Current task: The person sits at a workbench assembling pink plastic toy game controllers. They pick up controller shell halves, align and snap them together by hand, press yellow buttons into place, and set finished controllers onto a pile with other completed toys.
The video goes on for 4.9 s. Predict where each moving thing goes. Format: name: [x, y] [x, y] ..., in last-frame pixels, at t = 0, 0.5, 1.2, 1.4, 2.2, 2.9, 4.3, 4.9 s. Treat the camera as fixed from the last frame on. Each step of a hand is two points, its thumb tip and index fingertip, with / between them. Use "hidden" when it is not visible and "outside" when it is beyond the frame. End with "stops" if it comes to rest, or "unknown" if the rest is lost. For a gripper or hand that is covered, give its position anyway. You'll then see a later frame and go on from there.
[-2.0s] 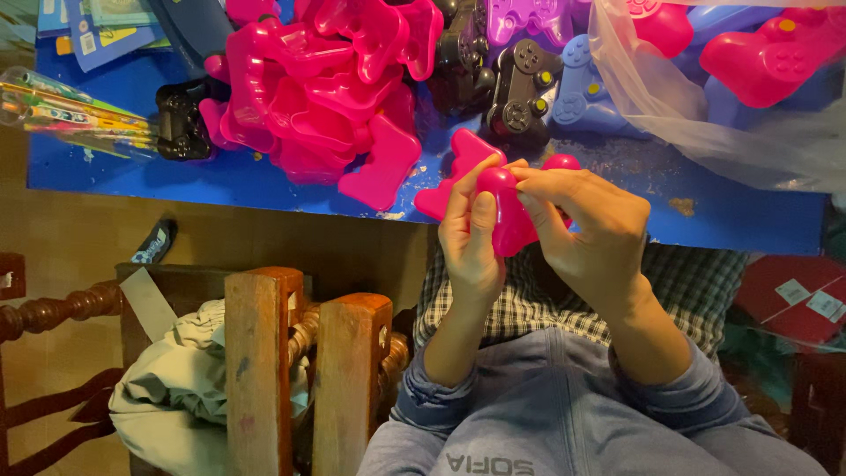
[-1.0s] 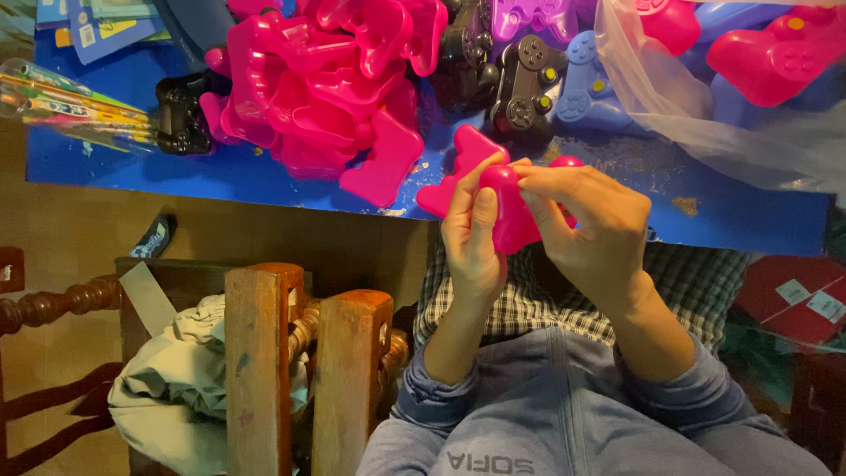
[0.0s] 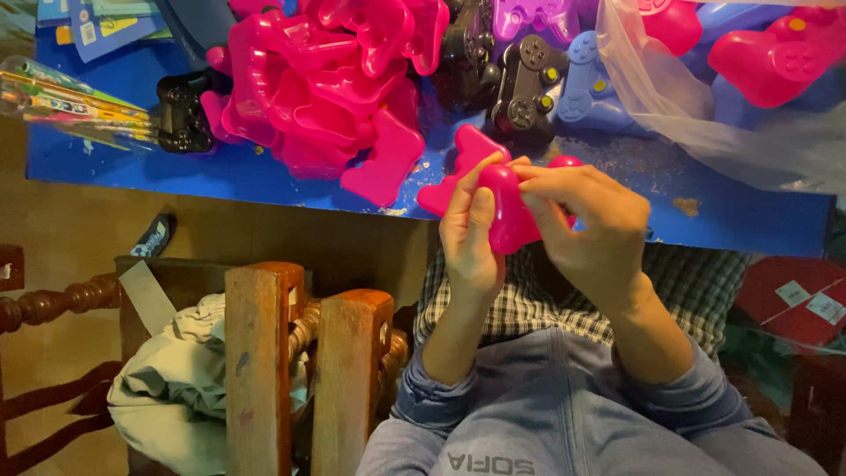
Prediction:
pink toy controller with yellow buttons: [525, 206] [526, 220] [518, 222] [516, 221] [470, 196] [475, 195] [566, 193] [800, 46]
blue utility knife: [586, 210] [599, 197] [596, 204] [593, 207] [613, 185] [595, 189] stops
left hand: [481, 191]/[497, 158] [479, 183]/[511, 157] [477, 187]/[505, 161] [478, 188]/[505, 161] [399, 178]/[426, 151] [403, 179]/[433, 152] [528, 203]/[538, 162] [583, 214]/[599, 177]
right hand: [526, 188]/[530, 178] [532, 185]/[535, 177] [525, 197]/[530, 191] [523, 192]/[528, 186] [545, 181]/[543, 177] [539, 183]/[533, 175] [599, 217]/[662, 202] [797, 70]/[827, 36]

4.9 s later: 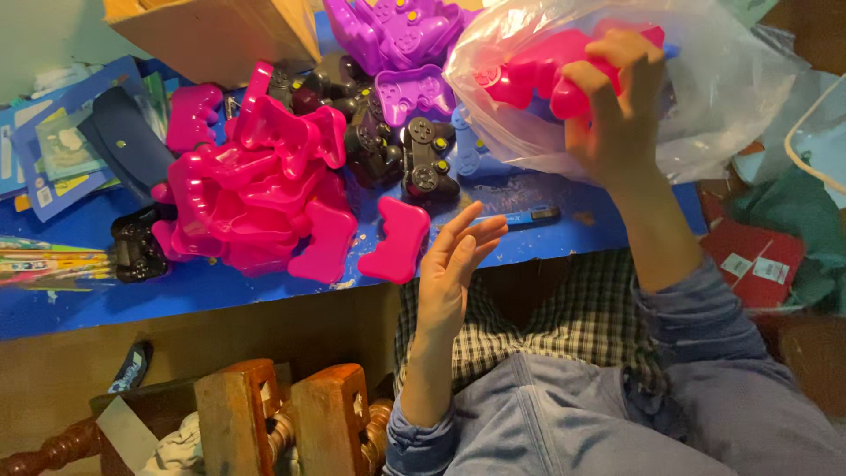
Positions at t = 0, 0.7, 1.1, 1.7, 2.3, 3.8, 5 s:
pink toy controller with yellow buttons: [603, 74] [575, 39] stops
pink controller front shell with yellow buttons: hidden hidden hidden [351, 237] [374, 251] [363, 229] [391, 222]
pink controller back shell: [398, 241] [398, 241] [398, 241] [369, 229] [472, 207] [466, 210] [440, 205]
left hand: [467, 238]/[477, 205] [431, 240]/[439, 214] [330, 262]/[335, 246] [364, 267]/[334, 225] [326, 256]/[370, 223] [372, 236]/[347, 214] [427, 240]/[355, 217]
right hand: [581, 96]/[574, 73] [548, 73]/[592, 5] [413, 246]/[372, 220] [374, 269]/[362, 212] [502, 181]/[444, 192] [489, 193]/[452, 183] [448, 220]/[437, 187]

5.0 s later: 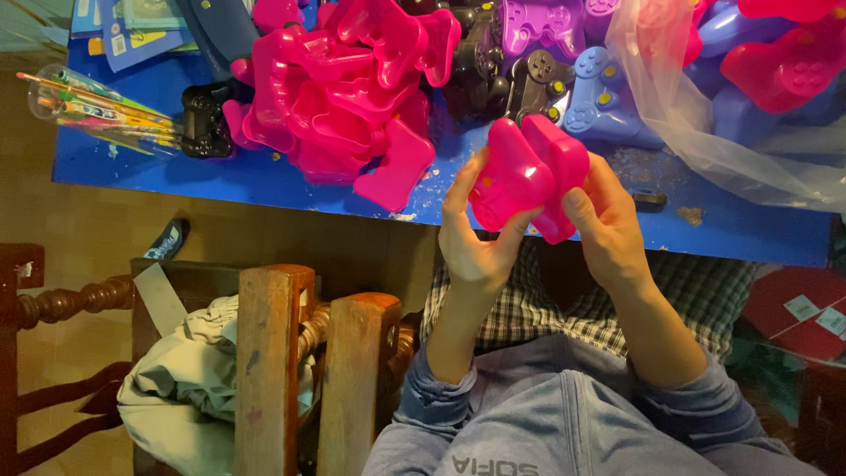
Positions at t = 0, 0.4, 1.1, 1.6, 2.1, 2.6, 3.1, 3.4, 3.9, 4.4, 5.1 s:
pink controller front shell with yellow buttons: [508, 177] [510, 178] [519, 185] [491, 189] [467, 189] [480, 190] [465, 186] [465, 187] [498, 187] [499, 190] [503, 203]
pink controller back shell: [558, 172] [552, 172] [559, 172] [575, 172] [608, 188] [599, 189] [597, 189] [597, 190] [603, 152] [542, 175] [561, 174]
left hand: [539, 208]/[471, 162] [533, 218]/[471, 170] [531, 230]/[493, 173] [453, 186]/[474, 158] [458, 191]/[476, 176] [472, 198]/[491, 173] [473, 194]/[483, 190] [478, 197]/[485, 195] [488, 199]/[472, 167] [450, 189]/[480, 163] [483, 192]/[469, 158]
right hand: [571, 192]/[560, 150] [537, 226]/[557, 144] [550, 230]/[565, 150] [626, 156]/[566, 141] [612, 179]/[568, 151] [600, 192]/[542, 178] [589, 185]/[541, 174] [595, 186]/[547, 177] [598, 181]/[619, 124] [561, 192]/[548, 148] [586, 192]/[574, 147]

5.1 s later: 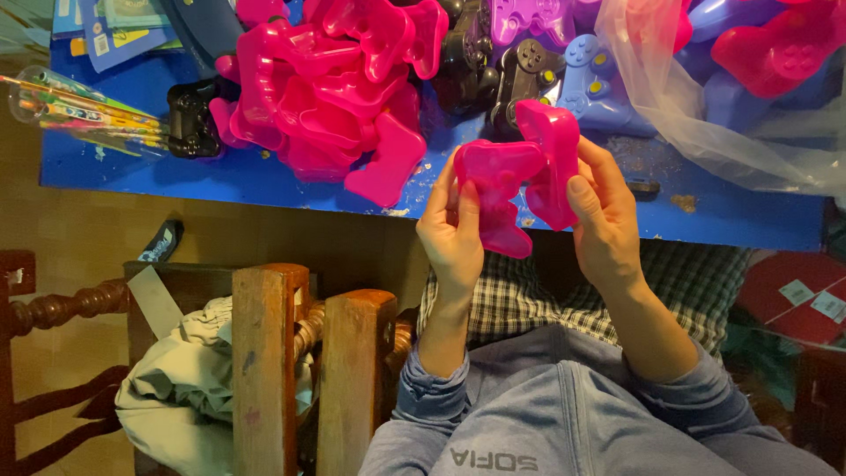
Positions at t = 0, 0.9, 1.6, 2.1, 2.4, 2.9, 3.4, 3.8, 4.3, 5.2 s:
pink controller front shell with yellow buttons: [494, 194] [491, 179] [506, 193] [500, 197] [499, 183] [500, 191] [507, 175] [521, 178] [525, 176] [519, 187]
pink controller back shell: [551, 163] [542, 169] [570, 182] [551, 168] [597, 159] [559, 203] [540, 177] [548, 177] [552, 176] [541, 183]
left hand: [474, 184]/[458, 150] [449, 177]/[474, 135] [437, 189]/[483, 141] [439, 182]/[486, 144] [420, 180]/[470, 140] [441, 182]/[482, 139] [497, 187]/[466, 139] [514, 197]/[497, 146] [518, 196]/[504, 145] [471, 209]/[489, 148]
right hand: [577, 181]/[565, 135] [547, 201]/[556, 147] [630, 192]/[604, 128] [603, 143]/[555, 128] [652, 140]/[580, 133] [605, 167]/[536, 132] [532, 197]/[558, 126] [545, 193]/[568, 128] [550, 189]/[572, 126] [586, 191]/[556, 137]

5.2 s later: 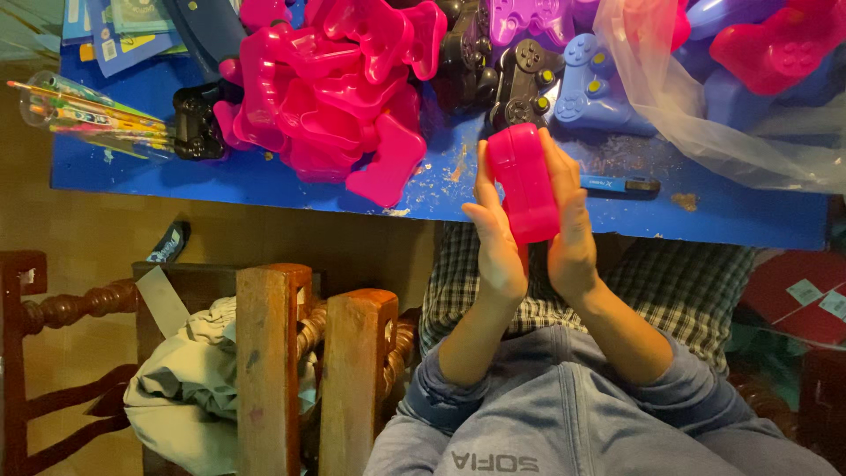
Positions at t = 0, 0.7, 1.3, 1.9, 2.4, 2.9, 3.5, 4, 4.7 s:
pink controller front shell with yellow buttons: [510, 185] [536, 192] [543, 198] [527, 186] [524, 195] [545, 186] [527, 182] [516, 186] [473, 192]
pink controller back shell: [533, 181] [539, 168] [543, 174] [524, 174] [523, 203] [545, 203] [530, 198] [531, 205] [492, 183]
left hand: [463, 207]/[483, 146] [526, 217]/[488, 138] [525, 221]/[496, 161] [549, 210]/[473, 163] [507, 183]/[436, 139] [485, 180]/[498, 156] [455, 164]/[486, 148] [466, 162]/[501, 146] [428, 168]/[434, 147]
right hand: [575, 189]/[548, 135] [587, 207]/[577, 147] [569, 216]/[579, 156] [583, 156]/[544, 134] [582, 160]/[539, 146] [605, 141]/[550, 155] [608, 146]/[552, 147] [619, 162]/[534, 149] [497, 247]/[512, 201]

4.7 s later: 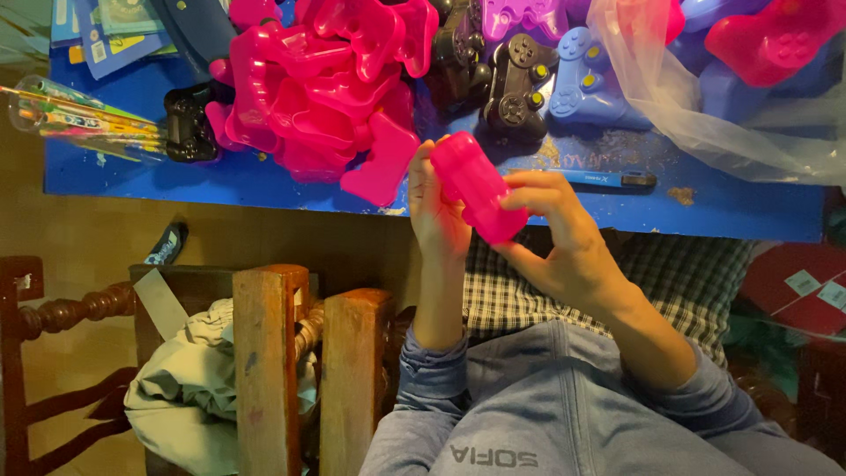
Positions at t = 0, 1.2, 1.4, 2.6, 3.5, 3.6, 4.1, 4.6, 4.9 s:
pink controller front shell with yellow buttons: [468, 192] [533, 202] [691, 130] hidden hidden hidden hidden hidden hidden
pink controller back shell: [486, 182] [537, 186] [696, 138] hidden hidden hidden hidden hidden hidden
pink controller back shell: [383, 161] [383, 161] [383, 161] [371, 161] [429, 162] [452, 167] [455, 136] [451, 120] [446, 132]
blue utility knife: [586, 178] [586, 178] [586, 178] [586, 178] [586, 178] [586, 178] [586, 178] [582, 169] [550, 157]
left hand: [422, 167]/[429, 146] [544, 228]/[477, 153] [534, 215]/[475, 147] [394, 184]/[356, 159] [436, 194]/[345, 153] [441, 184]/[373, 151] [460, 158]/[407, 119] [455, 152]/[434, 118] [457, 155]/[432, 124]
right hand: [493, 247]/[506, 201] [529, 225]/[558, 167] [673, 168]/[765, 133] [624, 167]/[623, 139] [468, 169]/[482, 117] [469, 176]/[490, 123] [505, 181]/[517, 129] [547, 164]/[547, 143] [526, 149]/[515, 132]

